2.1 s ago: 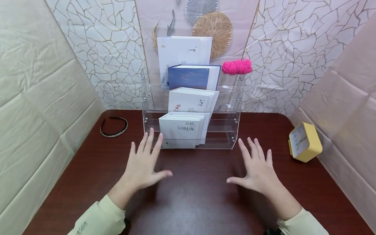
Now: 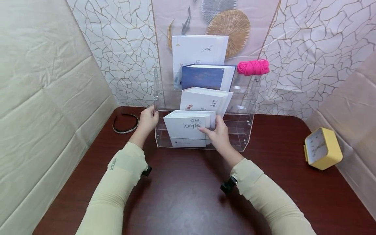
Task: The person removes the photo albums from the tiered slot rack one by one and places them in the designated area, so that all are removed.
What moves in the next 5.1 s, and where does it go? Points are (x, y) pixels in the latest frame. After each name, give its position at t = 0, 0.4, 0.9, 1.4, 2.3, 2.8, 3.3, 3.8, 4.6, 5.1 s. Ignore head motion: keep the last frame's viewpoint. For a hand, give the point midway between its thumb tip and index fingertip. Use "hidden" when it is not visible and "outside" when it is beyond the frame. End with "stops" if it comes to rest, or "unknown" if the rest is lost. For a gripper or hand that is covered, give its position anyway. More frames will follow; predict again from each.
white album with black lettering: (189, 130) (186, 130) (193, 120) (226, 105) (297, 139) (287, 143) (279, 147) stops
right hand: (208, 124) (207, 122) (216, 112) (252, 99) (328, 147) unknown

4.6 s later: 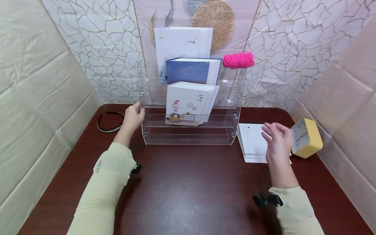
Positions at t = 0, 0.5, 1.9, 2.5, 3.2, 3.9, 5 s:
white album with yellow sofa illustration: (189, 104) (189, 104) (189, 105) (179, 103) (183, 97) (207, 85) (287, 110)
right hand: (275, 123) (233, 102) (208, 106) (196, 97) (201, 90) (227, 80) (303, 121)

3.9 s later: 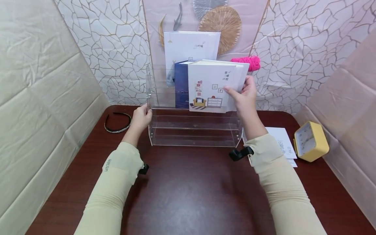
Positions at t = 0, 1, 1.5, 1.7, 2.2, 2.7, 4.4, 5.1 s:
white album with yellow sofa illustration: (213, 87) (292, 113) (289, 143) (288, 154) (285, 178) (283, 180) (272, 181) (272, 181)
right hand: (234, 82) (309, 124) unknown

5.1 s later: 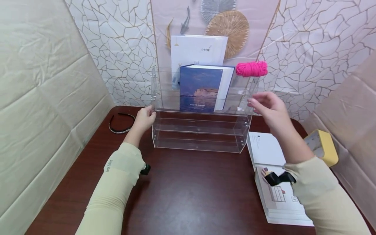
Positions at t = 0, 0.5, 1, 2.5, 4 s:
blue album with seascape cover: (203, 89) (203, 89) (203, 90) (192, 83) (224, 104)
right hand: (255, 98) (229, 89) (223, 87) (209, 73) (243, 93)

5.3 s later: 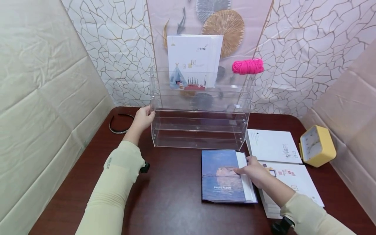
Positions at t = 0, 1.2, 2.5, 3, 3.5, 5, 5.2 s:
white album with teepee illustration: (194, 63) (194, 63) (192, 62) (188, 58) (189, 40) (182, 121) (177, 136)
right hand: (241, 165) (238, 73) (212, 55) (208, 48) (211, 33) (200, 115) (195, 128)

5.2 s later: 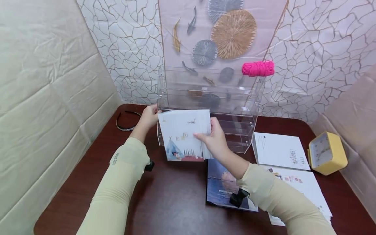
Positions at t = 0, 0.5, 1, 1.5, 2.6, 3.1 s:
white album with teepee illustration: (184, 136) (179, 155) (175, 165) (174, 170) stops
right hand: (202, 129) (196, 144) (195, 153) (190, 159) (198, 156) (198, 153)

